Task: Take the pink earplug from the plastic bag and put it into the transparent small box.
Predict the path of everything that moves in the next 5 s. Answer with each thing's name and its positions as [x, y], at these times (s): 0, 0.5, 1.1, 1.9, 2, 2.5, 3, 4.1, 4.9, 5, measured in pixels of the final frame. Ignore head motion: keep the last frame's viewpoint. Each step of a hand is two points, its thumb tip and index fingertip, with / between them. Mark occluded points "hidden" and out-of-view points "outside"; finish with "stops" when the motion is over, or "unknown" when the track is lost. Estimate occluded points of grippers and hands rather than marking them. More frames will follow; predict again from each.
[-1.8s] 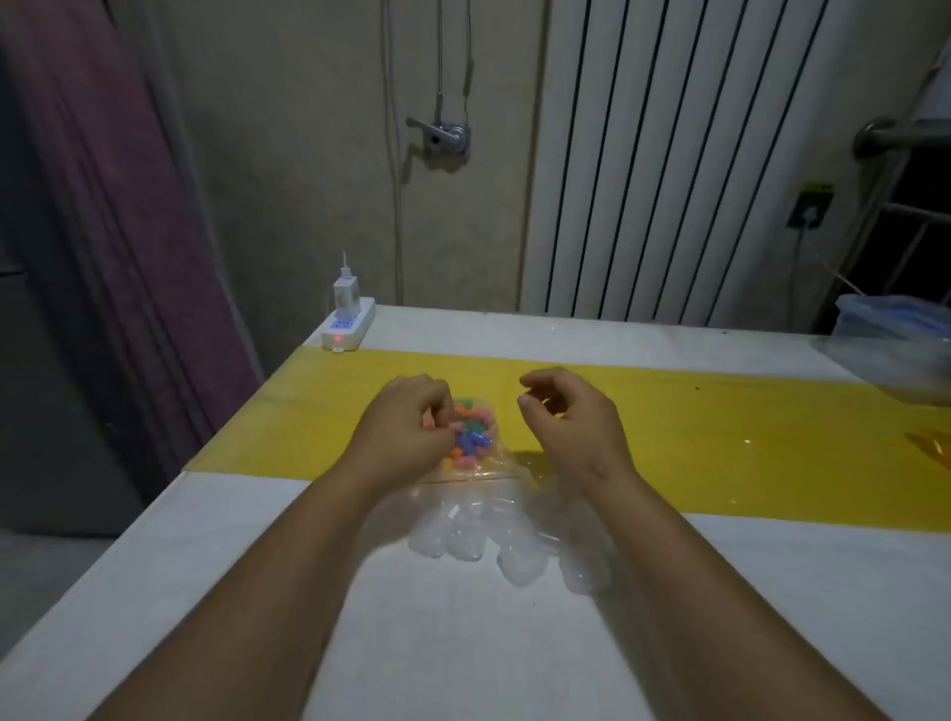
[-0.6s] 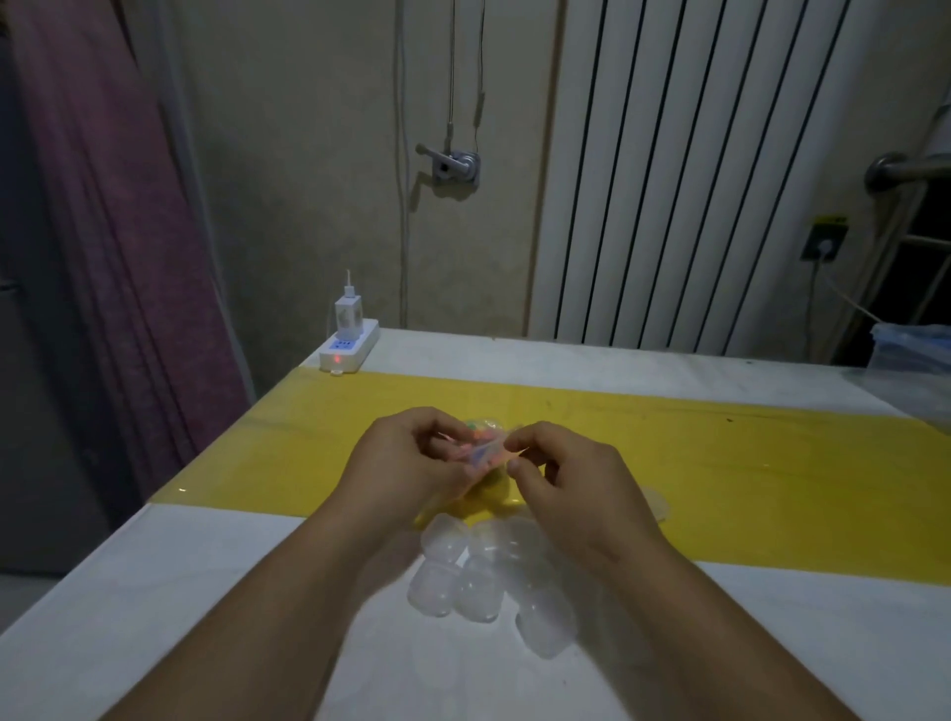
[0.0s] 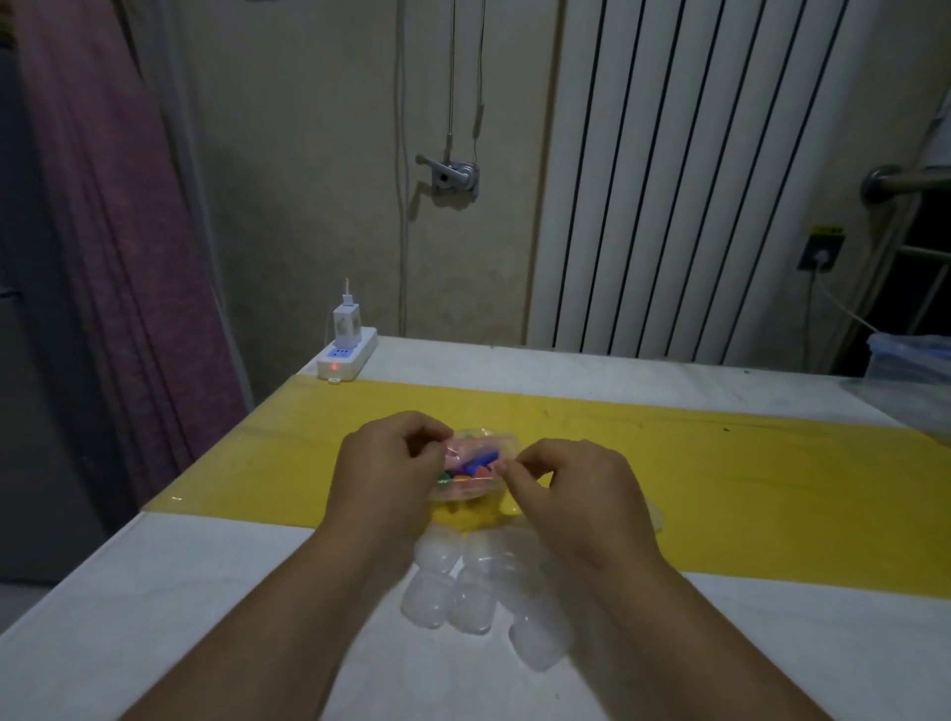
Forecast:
clear zip bag of colorful earplugs: [473, 464] [483, 469] [491, 471] [492, 472] [494, 473] [482, 460] [507, 436] stops
pair of pink earplugs: hidden hidden hidden hidden hidden [541, 443] [515, 451] [521, 457] [521, 476] [516, 475]
small transparent box: [437, 550] [437, 550] [437, 550] [437, 550] [437, 550] [437, 550] [437, 550] [437, 550] [469, 450] [475, 444]
left hand: [436, 443]/[457, 437] [443, 428]/[470, 406] [465, 484]/[480, 459] [472, 488]/[483, 468] [471, 488]/[482, 467] [451, 455]/[450, 442] [496, 453]/[507, 428] [471, 492]/[464, 490] [449, 430]/[481, 425] [452, 425]/[478, 417]
right hand: [503, 452]/[505, 462] [552, 453]/[535, 429] [509, 494]/[503, 493] [515, 502]/[512, 520] [523, 513]/[517, 523] [546, 457]/[549, 461] [525, 452]/[515, 450] [529, 452]/[526, 446] [534, 472]/[506, 458] [525, 469]/[503, 455]

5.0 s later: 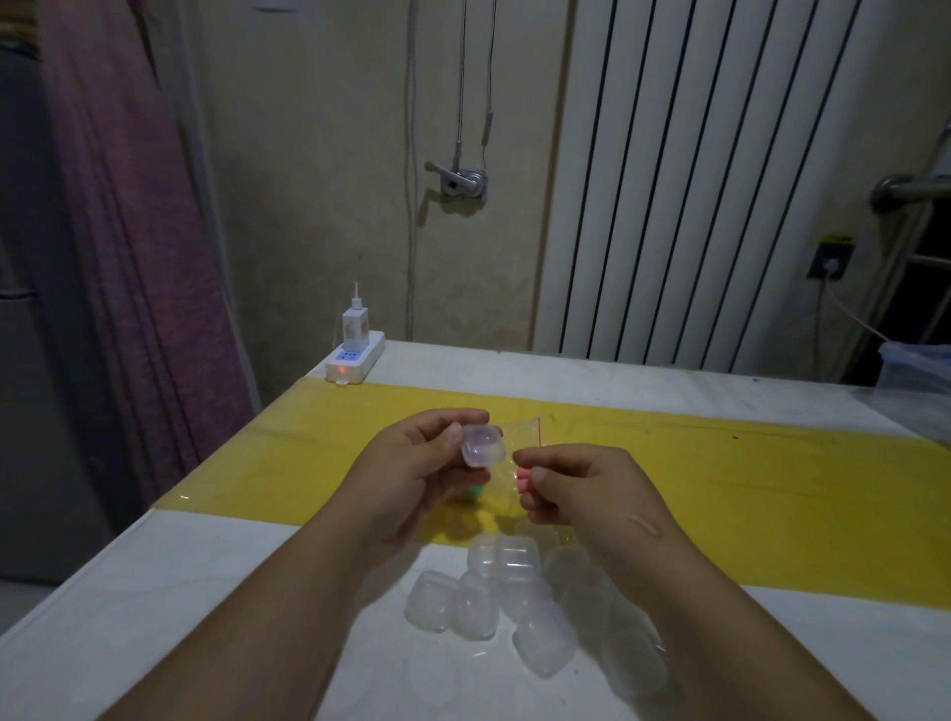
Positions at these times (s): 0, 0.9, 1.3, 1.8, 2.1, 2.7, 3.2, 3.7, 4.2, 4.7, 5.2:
pair of pink earplugs: [523, 479] hidden hidden hidden hidden hidden [527, 443] [507, 454] [520, 460] [510, 454] [507, 462]
small transparent box: [483, 446] [496, 469] [494, 461] [503, 448] [500, 453] [486, 460] [474, 460] [475, 460] [490, 457] [508, 454] [507, 460]
left hand: [460, 428]/[486, 420] [495, 490]/[503, 454] [495, 480]/[490, 455] [498, 465]/[492, 438] [505, 472]/[499, 444] [458, 452]/[502, 425] [511, 480]/[503, 435] [510, 487]/[507, 441] [509, 487]/[506, 427] [497, 455]/[498, 429] [498, 455]/[493, 439]
right hand: [533, 473]/[510, 458] [515, 453]/[506, 451] [513, 465]/[503, 477] [513, 454]/[505, 456] [513, 455]/[504, 462] [523, 461]/[514, 458] [527, 439]/[526, 428] [510, 451]/[511, 445] [522, 447]/[537, 433] [520, 447]/[519, 436] [524, 437]/[520, 435]

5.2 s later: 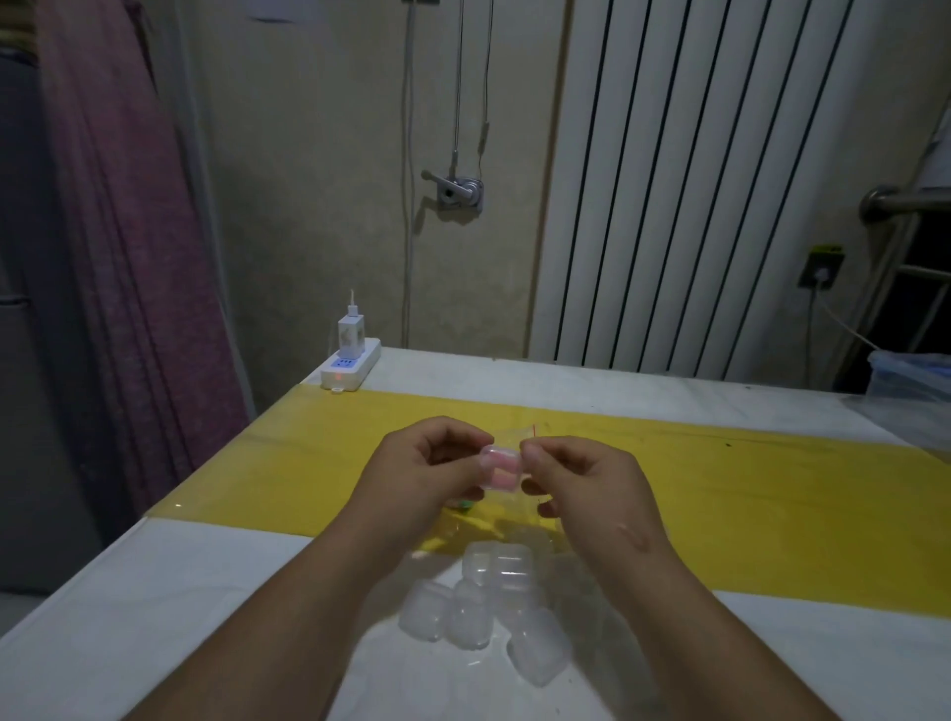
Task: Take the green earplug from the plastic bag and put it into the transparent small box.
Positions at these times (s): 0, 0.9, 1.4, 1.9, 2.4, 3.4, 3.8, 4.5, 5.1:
clear zip bag of colorful earplugs: [513, 440] [477, 473] [467, 469] [460, 471] [457, 469] [467, 466] [504, 459] stops
pair of pink earplugs: [502, 470] [450, 542] stops
small transparent box: [502, 468] [450, 541] stops
pink earplug: hidden hidden hidden hidden hidden [535, 461] [532, 483] [506, 461] [515, 470]
pink earplug: hidden hidden hidden hidden hidden hidden [532, 498] [546, 484] [518, 489]
left hand: [493, 463]/[488, 448] [461, 473]/[458, 448] [448, 466]/[452, 464] [448, 466]/[449, 462] [457, 473]/[451, 468] [460, 483]/[461, 464] [538, 495]/[543, 474] [498, 475]/[498, 459] [520, 475]/[503, 467]
right hand: [519, 445]/[514, 443] [538, 481]/[512, 469] [496, 483]/[484, 474] [451, 485]/[461, 479] [458, 488]/[458, 483] [531, 458]/[542, 472] [523, 489]/[543, 494] [551, 471]/[535, 459] [524, 483]/[532, 459]

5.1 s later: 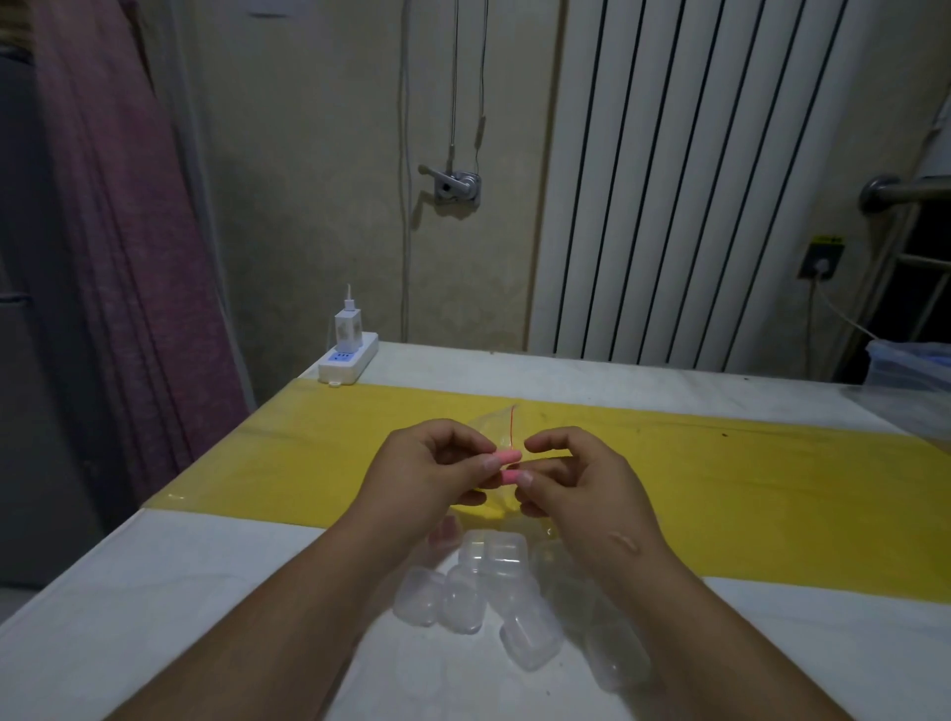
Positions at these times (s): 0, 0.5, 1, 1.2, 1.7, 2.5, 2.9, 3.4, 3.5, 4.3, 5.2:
pink earplug: [507, 458] [519, 460] [536, 461] [541, 459] [529, 482] [516, 478] [515, 485] [511, 475] [510, 474] [503, 458] [521, 448]
pink earplug: [511, 477] [519, 475] [540, 478] [543, 472] [530, 494] [524, 497] [521, 498] [515, 489] [513, 487] [503, 473] [521, 466]
small transparent box: [505, 555] [505, 555] [493, 537] [493, 490] [493, 472] [485, 461] [499, 457] [489, 453] [473, 439] [467, 464] [497, 447]
left hand: [512, 462]/[495, 455] [486, 467]/[491, 466] [484, 514]/[492, 504] [480, 491]/[515, 471] [476, 492]/[489, 440] [488, 489]/[489, 448] [496, 475]/[495, 443] [486, 433]/[491, 424] [456, 427]/[485, 402] [502, 486]/[501, 444] [468, 448]/[497, 432]
right hand: [516, 471]/[525, 447] [517, 459]/[529, 463] [539, 455]/[538, 450] [549, 456]/[538, 453] [543, 475]/[521, 480] [520, 475]/[510, 475] [511, 469]/[503, 478] [516, 473]/[511, 490] [519, 465]/[512, 483] [507, 462]/[505, 457] [519, 446]/[529, 437]

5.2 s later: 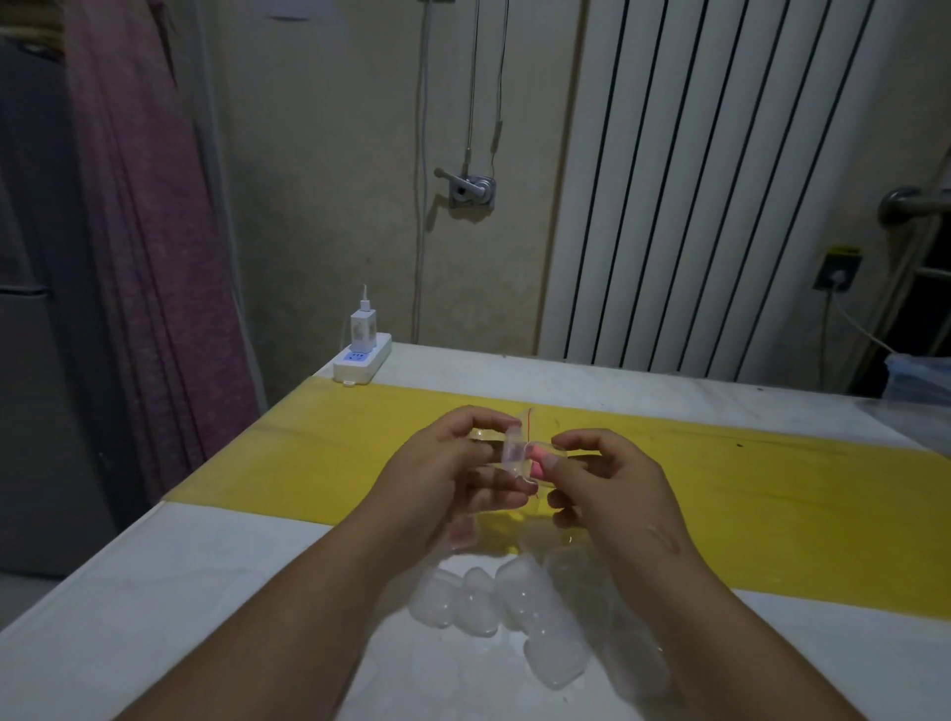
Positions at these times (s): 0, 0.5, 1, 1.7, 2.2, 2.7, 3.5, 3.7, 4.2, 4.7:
clear zip bag of colorful earplugs: [505, 431] [505, 431] [505, 431] [479, 458] [470, 452] [464, 454] [462, 457] [462, 456] [464, 453] [471, 454]
pink earplug: [538, 452] [524, 462] [500, 533] [490, 545] stops
pink earplug: [538, 470] [521, 477] [499, 545] [491, 554] stops
small transparent box: [514, 450] [524, 468] [500, 536] [489, 547] stops
left hand: [486, 451]/[515, 435] [518, 457]/[520, 428] [447, 428]/[460, 413] [452, 464]/[465, 448] [463, 463]/[461, 457] [459, 466]/[459, 461] stops
right hand: [538, 450]/[548, 441] [525, 455]/[528, 462] [491, 525]/[513, 510] [587, 470]/[549, 453] [503, 459]/[495, 474] [475, 468]/[476, 487] [457, 486]/[465, 474] [485, 469]/[468, 464] [484, 458]/[493, 450] [549, 451]/[512, 433]

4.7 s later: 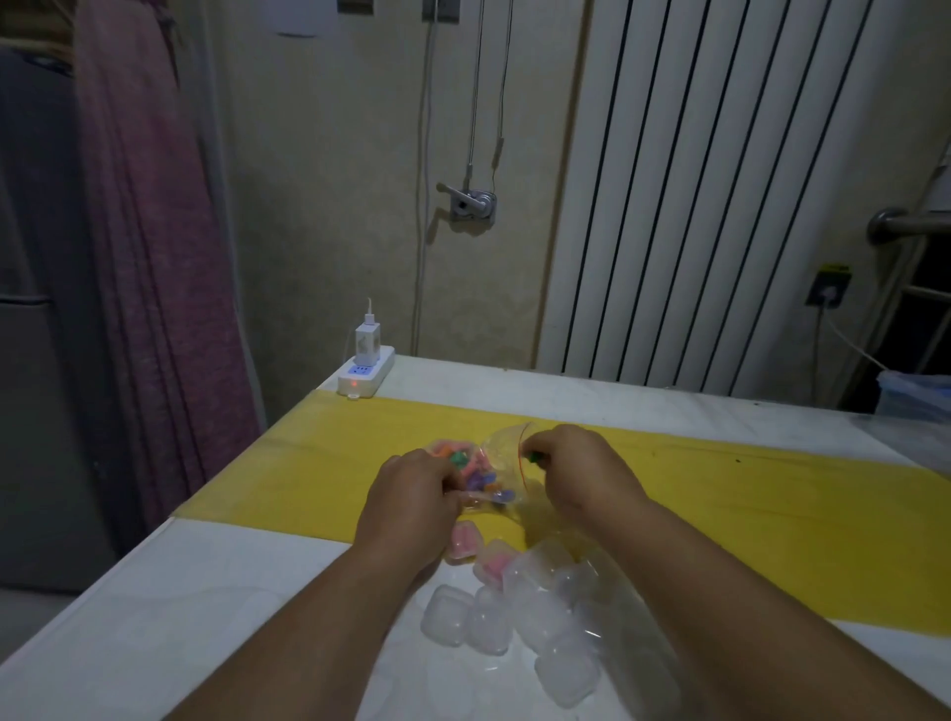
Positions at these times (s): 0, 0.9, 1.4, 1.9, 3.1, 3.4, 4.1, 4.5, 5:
clear zip bag of colorful earplugs: [480, 471] [523, 461] stops
green earplug: [535, 456] [528, 484] [516, 481] [531, 491] [567, 480] [571, 484] [574, 492] [553, 511] [560, 507]
green earplug: hidden hidden [554, 471] [557, 469] [575, 468] [577, 471] [576, 479] [553, 498] [563, 498]
small transparent box: hidden [528, 578] [528, 578] [528, 578] [528, 578] [533, 575] [533, 483] [533, 476] [543, 484]
left hand: [462, 485]/[462, 483] [529, 501]/[520, 487] [520, 502]/[519, 482] [522, 503]/[521, 485] [552, 505]/[538, 510] [565, 534]/[548, 523] [519, 492]/[522, 476] [534, 493]/[536, 453] [539, 502]/[529, 476]
right hand: [555, 468]/[518, 449] [544, 497]/[567, 502] [563, 477]/[567, 472] [565, 475]/[570, 469] [575, 480]/[579, 467] [577, 480]/[580, 469] [594, 492]/[578, 479] [564, 491]/[553, 493] [565, 479]/[559, 487]

